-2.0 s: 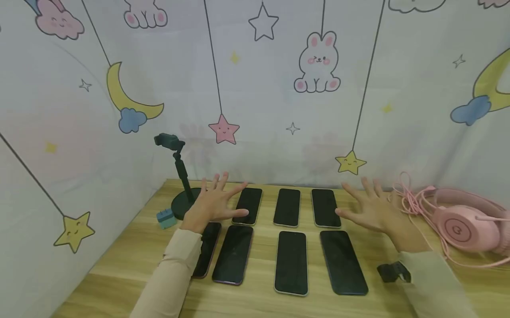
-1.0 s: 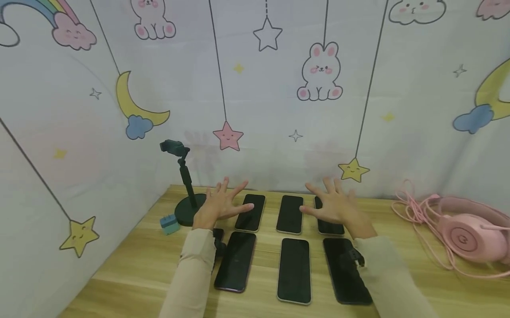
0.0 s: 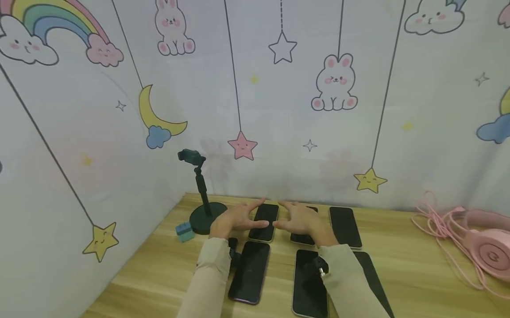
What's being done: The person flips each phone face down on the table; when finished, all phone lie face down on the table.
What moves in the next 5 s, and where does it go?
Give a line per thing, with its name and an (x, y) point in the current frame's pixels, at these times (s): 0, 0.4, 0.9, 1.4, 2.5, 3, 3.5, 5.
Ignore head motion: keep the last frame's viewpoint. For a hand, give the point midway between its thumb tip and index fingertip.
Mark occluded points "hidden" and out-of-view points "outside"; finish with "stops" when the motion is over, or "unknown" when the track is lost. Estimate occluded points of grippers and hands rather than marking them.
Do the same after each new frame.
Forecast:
right hand: (272, 210) (266, 216) (263, 218) (267, 218) (267, 213) (270, 209) stops

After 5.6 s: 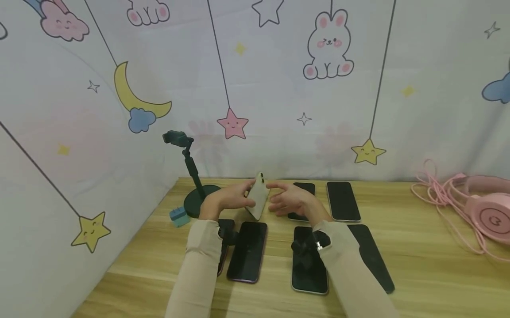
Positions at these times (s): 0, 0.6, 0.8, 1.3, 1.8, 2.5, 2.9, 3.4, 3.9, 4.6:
left hand: (253, 191) (253, 195) (254, 195) (255, 198) (256, 200) (257, 201) (257, 202) (258, 200) (264, 201) (281, 197)
right hand: (265, 192) (265, 193) (266, 193) (267, 194) (266, 195) (267, 195) (268, 195) (271, 195) (280, 192) (296, 193)

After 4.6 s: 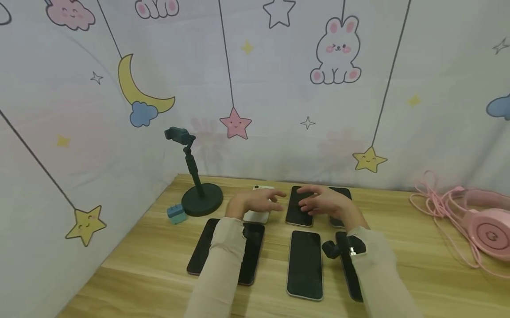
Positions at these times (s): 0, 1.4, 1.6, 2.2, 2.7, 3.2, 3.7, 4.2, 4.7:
left hand: (281, 200) (295, 202) (296, 201) (297, 204) (298, 204) (298, 203) (299, 201) (303, 197) (304, 193)
right hand: (296, 196) (311, 196) (310, 195) (309, 196) (310, 194) (310, 194) (312, 193) (311, 191) (307, 189)

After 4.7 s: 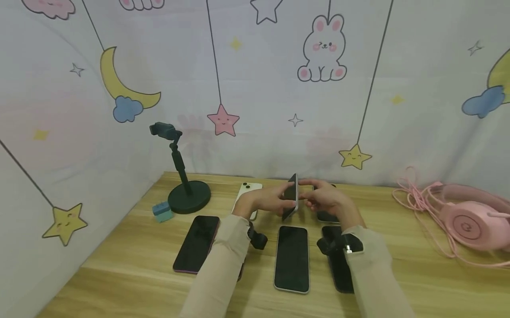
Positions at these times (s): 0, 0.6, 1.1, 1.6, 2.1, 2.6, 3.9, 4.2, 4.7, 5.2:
left hand: (291, 191) (290, 188) (290, 188) (285, 190) (283, 194) (278, 197) (275, 203) stops
right hand: (295, 187) (292, 187) (290, 192) (290, 194) (289, 194) (292, 196) (293, 201) stops

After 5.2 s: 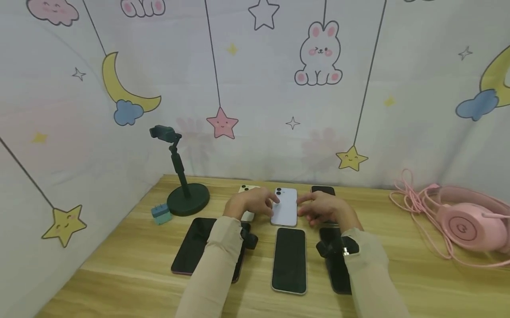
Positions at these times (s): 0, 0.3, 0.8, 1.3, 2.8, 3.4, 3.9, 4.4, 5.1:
left hand: (272, 208) (273, 207) (277, 206) (286, 208) (310, 210) (312, 209) stops
right hand: (293, 204) (293, 203) (294, 202) (301, 199) (317, 194) (322, 196) (328, 195) stops

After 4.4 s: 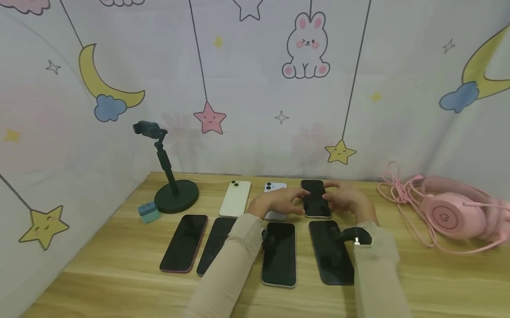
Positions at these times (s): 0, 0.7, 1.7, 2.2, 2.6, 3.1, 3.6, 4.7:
left hand: (302, 201) (302, 200) (307, 194) (310, 194) (310, 194) (309, 191) (307, 188) (303, 190)
right hand: (316, 191) (317, 188) (313, 180) (313, 179) (313, 179) (311, 181) (310, 184) (311, 190)

